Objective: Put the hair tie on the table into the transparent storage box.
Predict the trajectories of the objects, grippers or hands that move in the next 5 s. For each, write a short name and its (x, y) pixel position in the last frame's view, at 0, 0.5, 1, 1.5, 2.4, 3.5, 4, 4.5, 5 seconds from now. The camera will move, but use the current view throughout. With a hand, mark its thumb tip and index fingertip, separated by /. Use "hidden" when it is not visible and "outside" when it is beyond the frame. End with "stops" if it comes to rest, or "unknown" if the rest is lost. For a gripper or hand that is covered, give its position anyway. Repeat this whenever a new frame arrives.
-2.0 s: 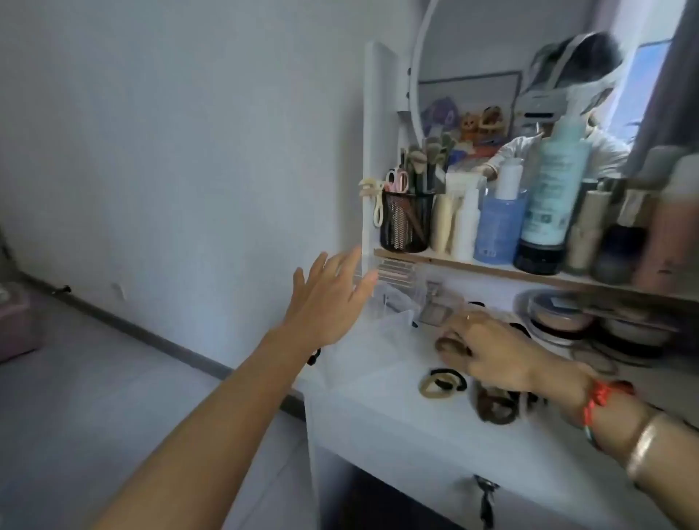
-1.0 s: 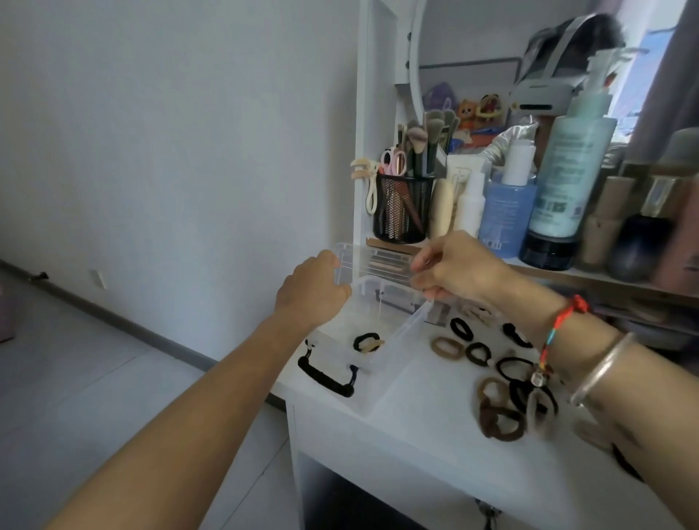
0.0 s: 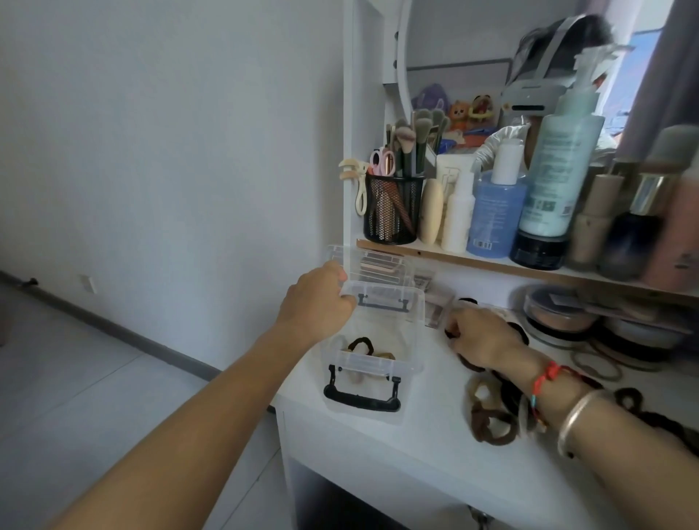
transparent storage box with black handles: (371, 352) (381, 350) (396, 350) (397, 351) (405, 352) (408, 356) (400, 359) stops
small black hair tie: (471, 362) (471, 362) (431, 328) hidden hidden hidden hidden hidden hidden
tan hair tie: (483, 390) (483, 390) (483, 390) (483, 390) (483, 390) (483, 390) (477, 374) (470, 343) hidden
left hand: (351, 292)/(346, 275) (359, 292)/(354, 275) (376, 292)/(370, 277) (379, 289)/(374, 274) (386, 292)/(378, 278) (386, 297)/(380, 283) (378, 299)/(371, 284) stops
right hand: (456, 336)/(447, 332) (463, 331)/(452, 325) (438, 273)/(428, 270) (460, 316)/(450, 312) (491, 318)/(487, 309) (479, 341)/(473, 343) (475, 366)/(462, 352) (475, 343)/(468, 341) (497, 338)/(478, 323)

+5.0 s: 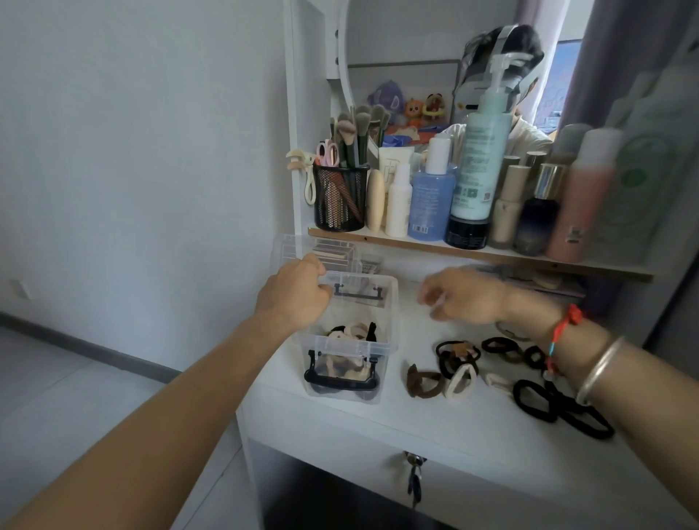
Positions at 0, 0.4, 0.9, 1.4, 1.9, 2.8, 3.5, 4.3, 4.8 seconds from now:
transparent storage box with black handles: (349, 339) (351, 340) (358, 340) (358, 341) (359, 342) (363, 349) (386, 361) (402, 357) (403, 358)
thick brown hair tie: (425, 382) (425, 382) (425, 382) (425, 382) (425, 382) (452, 361) (443, 291) (466, 345) (466, 345)
white hair tie: (461, 380) (476, 389) (481, 405) (481, 405) (481, 405) (481, 405) (412, 281) hidden hidden
thin black hair tie: (457, 351) (443, 318) hidden hidden hidden hidden hidden hidden hidden
small brown hair tie: (462, 352) (462, 352) (462, 352) (458, 324) (436, 305) (380, 352) (380, 352) hidden hidden
small black hair tie: (450, 364) (450, 364) (450, 364) (450, 364) (429, 300) hidden hidden hidden hidden
pale pink hair tie: (499, 382) (499, 382) (499, 382) (499, 382) (499, 382) (499, 382) (499, 382) (504, 330) hidden
left hand: (324, 282)/(321, 268) (325, 283)/(323, 268) (333, 283)/(332, 270) (334, 284)/(331, 269) (332, 285)/(330, 270) (340, 289)/(334, 278) (360, 297)/(356, 287) (377, 295)/(372, 285) (378, 294)/(374, 284)
right hand: (430, 310)/(416, 299) (449, 304)/(444, 307) (410, 274)/(398, 270) (458, 316)/(430, 324) (434, 293)/(429, 298) (447, 356)/(438, 355) (428, 282)/(420, 274) (487, 321)/(478, 327) (540, 402)/(525, 405)

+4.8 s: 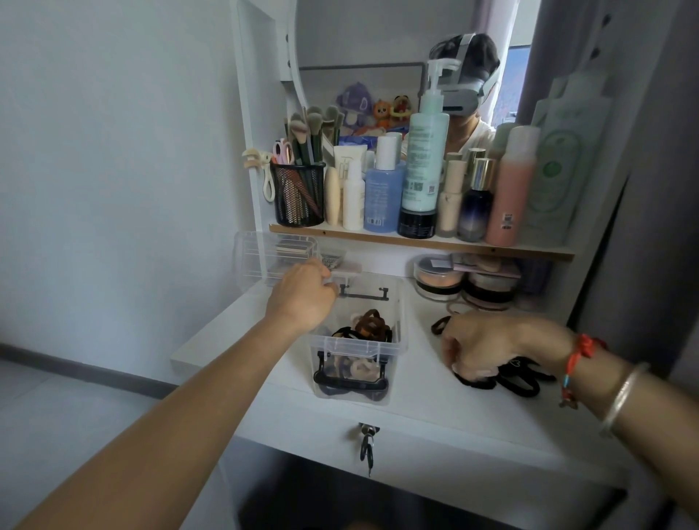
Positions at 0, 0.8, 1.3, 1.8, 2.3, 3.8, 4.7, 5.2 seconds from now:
transparent storage box with black handles: (357, 340) (367, 330) (372, 324) (379, 328) (378, 330) (367, 330) (390, 341) (410, 340)
dark brown hair tie: (442, 326) (440, 325) (452, 317) (395, 289) hidden hidden hidden hidden
tan hair tie: hidden hidden (456, 335) (456, 335) (456, 335) (384, 268) hidden hidden
left hand: (331, 281)/(329, 273) (342, 273)/(339, 264) (348, 269)/(346, 262) (351, 276)/(351, 267) (351, 277)/(351, 267) (337, 279)/(341, 269) (364, 282)/(362, 270) (381, 283)/(380, 271)
right hand: (476, 370)/(467, 375) (433, 324)/(444, 324) (447, 313)/(452, 312) (404, 275)/(405, 265) (478, 323)/(465, 330) (401, 261)/(387, 249) (385, 304)/(383, 316) (510, 354)/(490, 342)

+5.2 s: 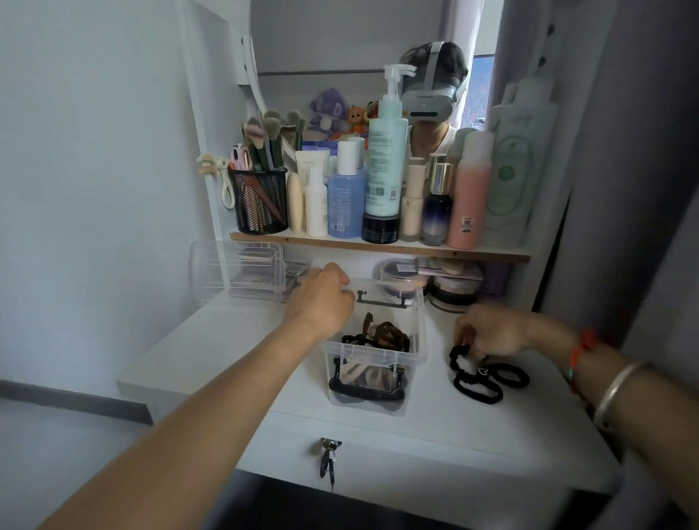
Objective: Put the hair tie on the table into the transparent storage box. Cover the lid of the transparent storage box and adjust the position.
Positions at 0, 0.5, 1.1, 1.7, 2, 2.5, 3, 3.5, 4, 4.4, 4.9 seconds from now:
transparent storage box with black handles: (375, 348) (380, 347) (381, 348) (381, 348) (379, 345) (380, 346) (386, 350) (301, 343) (276, 334) stops
transparent box lid: (237, 271) (237, 271) (237, 271) (237, 271) (237, 271) (237, 271) (237, 271) (237, 271) (236, 265) (228, 242) (256, 278)
black beaded hair tie with heart charm: (467, 363) (451, 295) (456, 356) (379, 332) (379, 332) (379, 332) (379, 332) (379, 332) (379, 332) (379, 332) hidden
tan hair tie: hidden (461, 363) (455, 357) (372, 335) (372, 335) (372, 335) (372, 335) hidden hidden hidden hidden
black hair tie: (508, 375) (508, 375) (508, 375) (508, 375) (520, 381) (461, 319) (414, 270) (284, 315) (284, 315) (284, 315) hidden
black hair tie: (478, 388) (478, 388) (478, 388) (478, 388) (478, 388) (480, 395) (401, 267) (283, 318) (283, 318) (283, 318) hidden
left hand: (344, 290)/(344, 278) (351, 289)/(351, 278) (350, 288)/(350, 279) (350, 290)/(348, 279) (350, 289)/(349, 279) (351, 288)/(351, 279) (351, 312)/(349, 284) (243, 288)/(255, 271) (184, 243)/(187, 249) (177, 236)/(168, 225) (195, 273)/(188, 289)
right hand: (474, 357)/(455, 346) (456, 285)/(461, 280) (455, 350)/(457, 345) (435, 299)/(417, 281) (526, 379)/(504, 372) (485, 393)/(467, 387) (402, 267)/(401, 258) (303, 279)/(298, 272) (261, 251)/(276, 253) (257, 231)/(265, 224) (292, 256)/(293, 258)

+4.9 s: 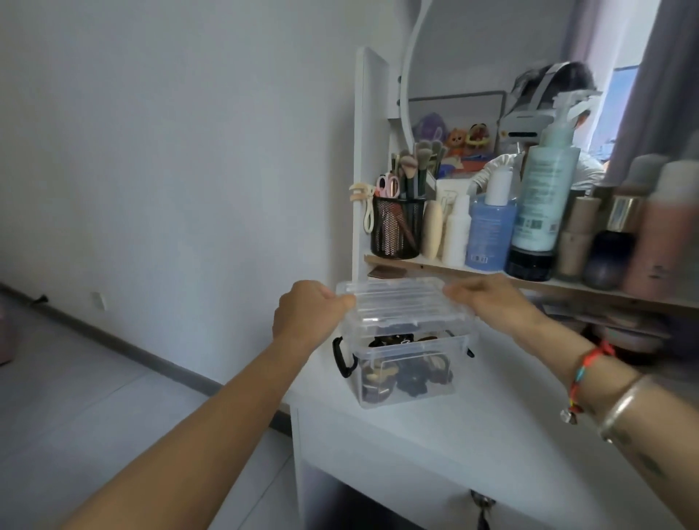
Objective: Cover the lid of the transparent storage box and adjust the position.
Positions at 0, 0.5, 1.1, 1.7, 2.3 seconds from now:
transparent storage box with black handles: (404, 362) (404, 362) (396, 356) (395, 357) (367, 333)
transparent box lid: (402, 305) (403, 321) (397, 316) (398, 316) (373, 295)
left hand: (351, 294)/(344, 309) (357, 313)/(350, 319) (346, 296)/(327, 313) (342, 297)/(330, 287) (328, 272)/(324, 272)
right hand: (440, 287)/(435, 287) (444, 301)/(441, 314) (438, 305)/(451, 317) (439, 306)/(444, 312) (408, 289)/(410, 302)

